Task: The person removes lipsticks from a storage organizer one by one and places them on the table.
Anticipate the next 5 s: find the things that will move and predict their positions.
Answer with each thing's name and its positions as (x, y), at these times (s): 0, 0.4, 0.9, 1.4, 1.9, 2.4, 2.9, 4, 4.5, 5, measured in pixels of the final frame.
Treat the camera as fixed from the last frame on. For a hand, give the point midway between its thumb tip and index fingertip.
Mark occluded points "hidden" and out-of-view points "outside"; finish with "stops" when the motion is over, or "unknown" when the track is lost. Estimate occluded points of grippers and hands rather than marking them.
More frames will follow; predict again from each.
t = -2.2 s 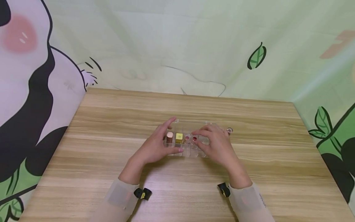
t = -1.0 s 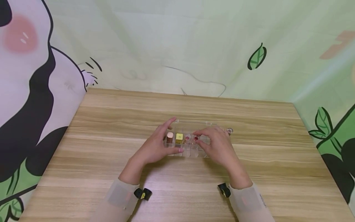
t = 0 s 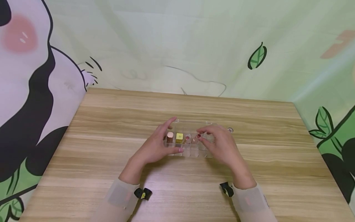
slim gold lipstick with clear cap: (196, 138) (197, 137) (200, 135) (203, 133) (208, 130) (213, 128) (219, 127) (226, 121) (229, 119) (232, 119)
right hand: (195, 133) (196, 132) (201, 129) (205, 127) (211, 124) (216, 122) (221, 119) (228, 116) (232, 116) (235, 117)

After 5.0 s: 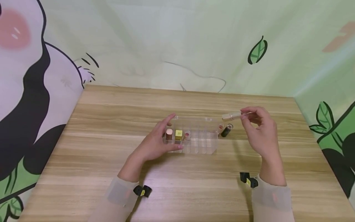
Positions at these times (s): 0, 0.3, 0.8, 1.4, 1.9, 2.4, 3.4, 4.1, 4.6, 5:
slim gold lipstick with clear cap: (232, 116) (235, 116) (239, 116) (243, 116) (244, 117) (245, 119) (242, 121) (240, 122) (238, 124) (237, 126)
right hand: (235, 113) (237, 113) (240, 112) (243, 112) (243, 112) (242, 113) (238, 114) (236, 115) (234, 116) (232, 118)

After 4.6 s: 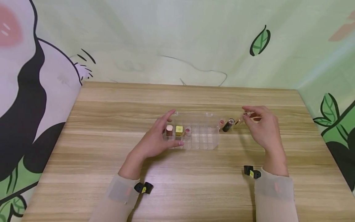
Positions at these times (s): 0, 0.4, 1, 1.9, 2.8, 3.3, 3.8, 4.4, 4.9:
right hand: (236, 111) (234, 113) (232, 116) (231, 119) (231, 119) (231, 117) (231, 116) stops

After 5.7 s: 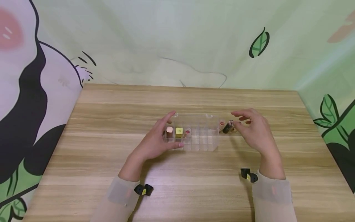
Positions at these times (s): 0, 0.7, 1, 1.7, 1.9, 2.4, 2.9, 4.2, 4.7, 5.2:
right hand: (227, 117) (226, 118) (224, 118) (215, 119) (213, 120) (209, 121) (207, 122) (197, 127) (191, 128) (185, 130)

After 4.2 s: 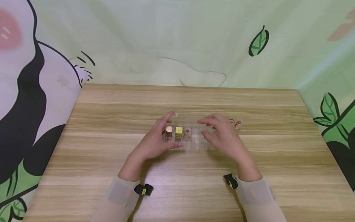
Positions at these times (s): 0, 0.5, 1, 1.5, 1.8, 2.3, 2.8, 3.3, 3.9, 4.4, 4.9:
right hand: (196, 126) (190, 127) (185, 130) (184, 131) (184, 131) (183, 131) (183, 130) (183, 130) (185, 128) (188, 126) (190, 124)

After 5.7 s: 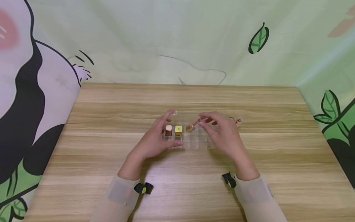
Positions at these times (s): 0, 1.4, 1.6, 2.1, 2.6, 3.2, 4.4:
slim gold lipstick with clear cap: (193, 125) (204, 120) (205, 120) (206, 119) (208, 118) (209, 117) (219, 115)
right hand: (195, 119) (206, 114) (208, 113) (208, 113) (209, 112) (211, 112) (220, 109)

